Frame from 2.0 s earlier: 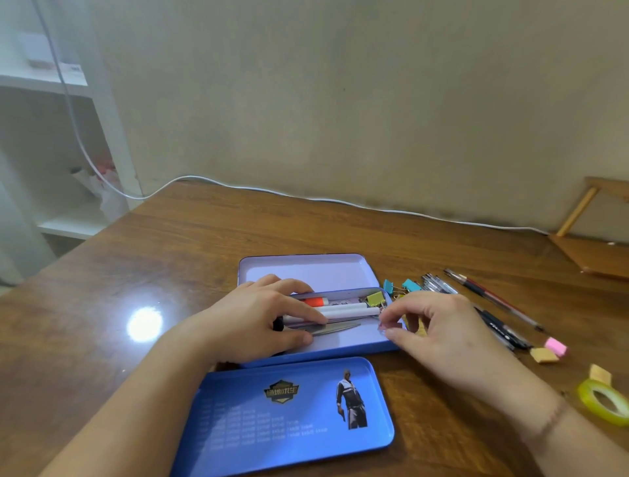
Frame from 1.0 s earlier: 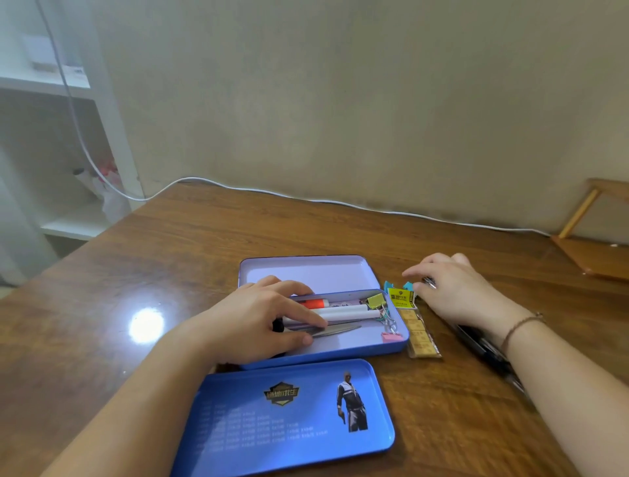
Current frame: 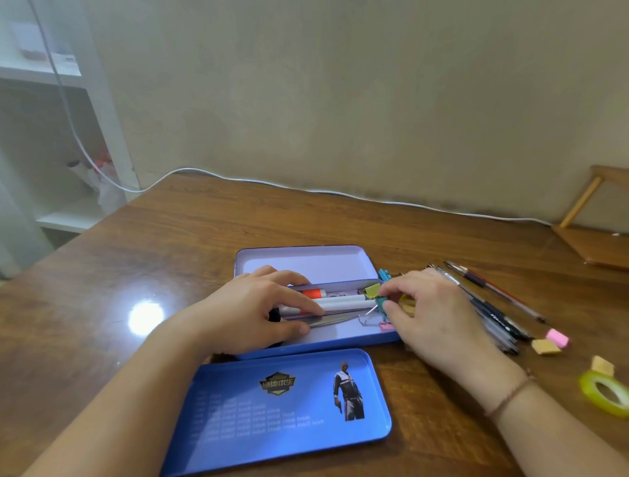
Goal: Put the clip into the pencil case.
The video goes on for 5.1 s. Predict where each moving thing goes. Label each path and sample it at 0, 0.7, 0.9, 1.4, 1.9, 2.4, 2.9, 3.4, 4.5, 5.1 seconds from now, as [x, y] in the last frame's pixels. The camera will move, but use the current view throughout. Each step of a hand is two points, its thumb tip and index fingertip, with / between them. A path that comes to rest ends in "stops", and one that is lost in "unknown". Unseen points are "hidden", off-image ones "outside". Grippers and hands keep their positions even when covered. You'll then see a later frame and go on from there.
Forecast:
teal binder clip: [380, 306] [383, 314] [389, 300] [369, 308] [357, 320] stops
blue binder clip: [384, 275] [384, 275] [384, 275] hidden hidden hidden [382, 277] [406, 243] [381, 309] [383, 315]
right hand: [385, 298]/[376, 293] [384, 308]/[384, 306] [390, 294]/[385, 290] [346, 296]/[354, 302] [352, 304]/[362, 303] [372, 271]/[383, 284] [382, 275]/[372, 267] [402, 246]/[401, 233] [377, 305]/[386, 310] [388, 307]/[382, 306]

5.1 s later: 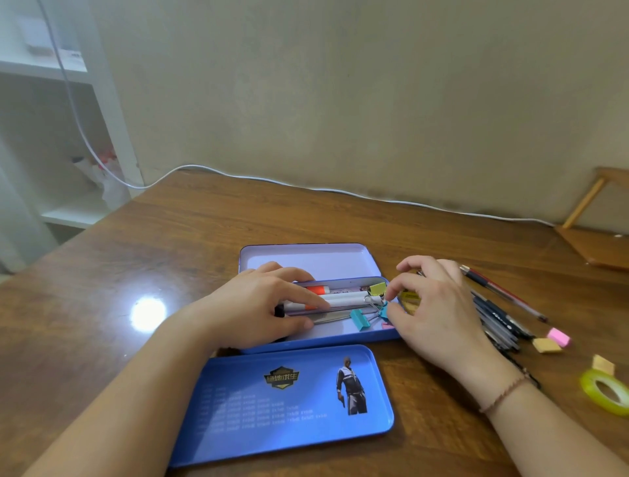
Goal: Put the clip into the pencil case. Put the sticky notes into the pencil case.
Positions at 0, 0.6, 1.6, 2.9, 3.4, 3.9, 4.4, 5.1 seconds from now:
blue binder clip: [385, 312] hidden hidden [400, 298] stops
yellow sticky notes pack: [410, 300] [410, 300] [410, 300] [410, 300] [467, 296] [342, 281] [335, 302] [314, 326]
left hand: [314, 320]/[334, 304] [313, 320]/[332, 305] [317, 332]/[332, 295] [323, 347]/[337, 283] [320, 277]/[322, 252] [317, 280]/[316, 272] [327, 301]/[332, 283] [305, 289]/[317, 274]
right hand: [391, 304]/[385, 303] [377, 308]/[374, 312] [365, 324]/[351, 316] [429, 346]/[429, 314] [501, 275]/[483, 280] [373, 271]/[364, 264] [346, 295]/[340, 278] [334, 320]/[307, 314]

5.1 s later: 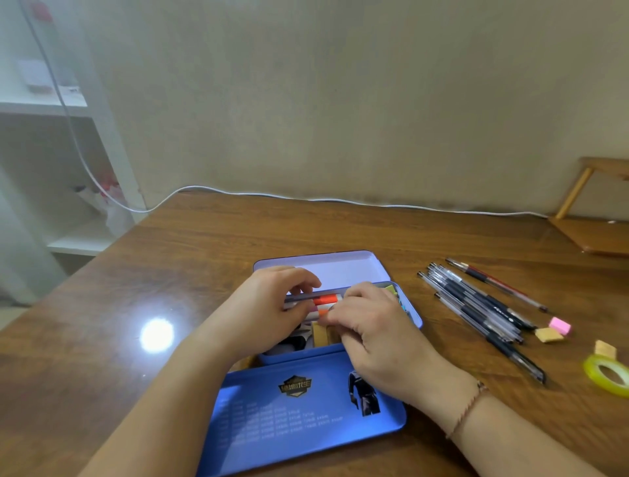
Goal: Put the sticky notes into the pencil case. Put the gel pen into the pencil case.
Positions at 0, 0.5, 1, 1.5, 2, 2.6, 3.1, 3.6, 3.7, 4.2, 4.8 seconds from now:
yellow sticky notes pack: [322, 333] [329, 333] [335, 310] stops
blue tin tray: [302, 412] [302, 412] [302, 412] [302, 412] [364, 451] [571, 420] [565, 408] stops
black gel pen: hidden hidden hidden [493, 309] [508, 287] [490, 374] [475, 368] [475, 371] [475, 371] [478, 376] hidden
black gel pen: [489, 337] [489, 337] [489, 337] [489, 337] [489, 337] [489, 337] [481, 310] [617, 272] outside [544, 317] [457, 367]
left hand: [310, 299]/[321, 283] [323, 361]/[338, 289] [316, 342]/[327, 278] [298, 318]/[297, 302] [324, 380]/[335, 382] [437, 352]/[449, 345] [448, 370]/[459, 363] [458, 358]/[465, 349] [438, 327]/[455, 327] [446, 383]/[450, 368] [422, 366]/[438, 370]
right hand: [341, 326]/[315, 322] [332, 355]/[334, 337] [474, 243]/[469, 238] [503, 354]/[526, 356] [540, 322]/[532, 312] [511, 368]/[496, 348] [492, 311]/[509, 320] [611, 263]/[611, 250] [624, 275]/[627, 249] [522, 322]/[507, 302] [424, 381]/[441, 373]

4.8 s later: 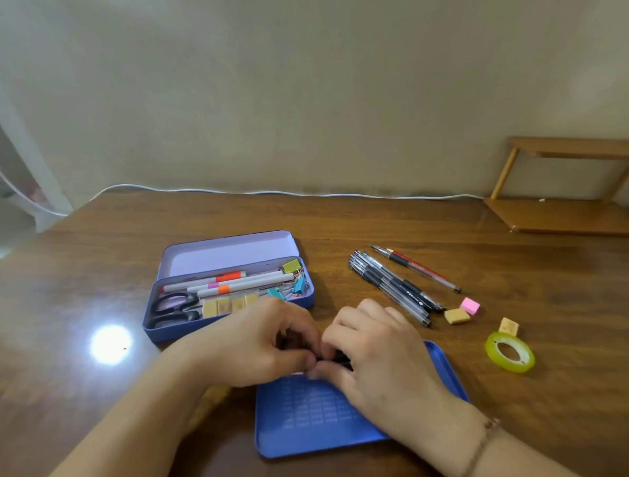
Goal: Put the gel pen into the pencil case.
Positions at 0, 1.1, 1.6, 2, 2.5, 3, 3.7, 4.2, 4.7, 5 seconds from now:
black gel pen: [389, 293] [392, 288] [317, 283] [351, 354] [339, 366] [335, 366] [322, 372] stops
black gel pen: [403, 283] [403, 283] [403, 283] [403, 283] [403, 283] [397, 280] [405, 255] [353, 315] [314, 387] [314, 384]
left hand: [313, 359]/[327, 361] [318, 365]/[319, 350] [330, 284]/[332, 311] [341, 363]/[332, 374] [327, 370]/[335, 353] [325, 365]/[329, 351] [327, 317]/[334, 314] [337, 327]/[352, 347] [292, 354]/[304, 350] [292, 358]/[297, 356]
right hand: [304, 375]/[330, 365] [438, 296]/[435, 284] [352, 336]/[350, 308] [379, 345]/[374, 337] [361, 364]/[372, 348] [403, 291]/[412, 284] [428, 267]/[430, 277] [372, 299]/[363, 266] [357, 386]/[342, 359] [356, 389]/[361, 372]

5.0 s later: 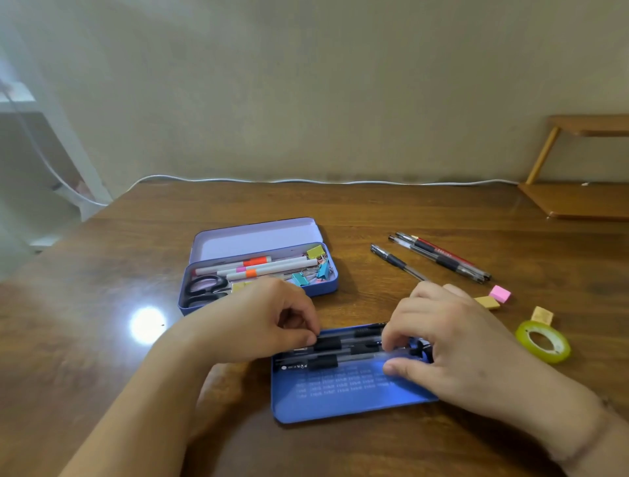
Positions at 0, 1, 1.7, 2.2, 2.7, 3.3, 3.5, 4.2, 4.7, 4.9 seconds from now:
black gel pen: [339, 361] [343, 376] [340, 361] [337, 360] [338, 359] [338, 357] [341, 355] stops
black gel pen: [405, 268] [405, 268] [405, 268] [405, 268] [405, 268] [405, 268] [405, 268] [404, 238] [377, 305] [372, 327]
left hand: [317, 339]/[322, 337] [335, 382]/[346, 338] [304, 327]/[321, 326] [302, 339]/[315, 330] [304, 346]/[315, 338] [308, 350]/[315, 342] [321, 376]/[327, 335] [344, 291]/[348, 282] [371, 316]/[383, 327] [370, 328]/[386, 333]
right hand: [380, 370]/[385, 354] [408, 374]/[405, 341] [380, 332]/[385, 331] [372, 353]/[373, 329] [368, 353]/[374, 330] [365, 349]/[371, 328] [364, 349]/[371, 327] [431, 260]/[429, 264] [404, 287]/[395, 246] [399, 315]/[394, 310]

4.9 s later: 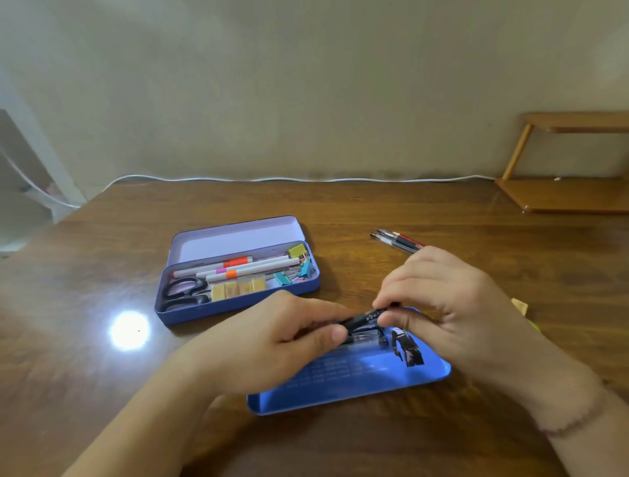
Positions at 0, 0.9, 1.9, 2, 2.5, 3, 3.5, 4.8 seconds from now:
black gel pen: [349, 326] [323, 360] [323, 360] [323, 360] [323, 360] [323, 360] [323, 360] hidden
black gel pen: [395, 244] [422, 253] [321, 279] [325, 294] [310, 375] [309, 370] [315, 370] [315, 370]
black gel pen: [401, 241] [401, 241] [401, 241] [401, 241] [401, 241] [401, 241] [420, 256] [324, 354]
left hand: [349, 326]/[366, 330] [336, 339]/[346, 307] [335, 289]/[342, 274] [320, 286]/[329, 279] [268, 230]/[296, 250] [295, 248]/[311, 265] [302, 252]/[312, 269] [323, 292]/[337, 280]
right hand: [378, 312]/[374, 307] [441, 262]/[448, 254] [360, 292]/[349, 279] [365, 304]/[354, 295] [344, 368]/[349, 370] [339, 371]/[342, 369] [431, 261]/[436, 250] [376, 344]/[380, 336]

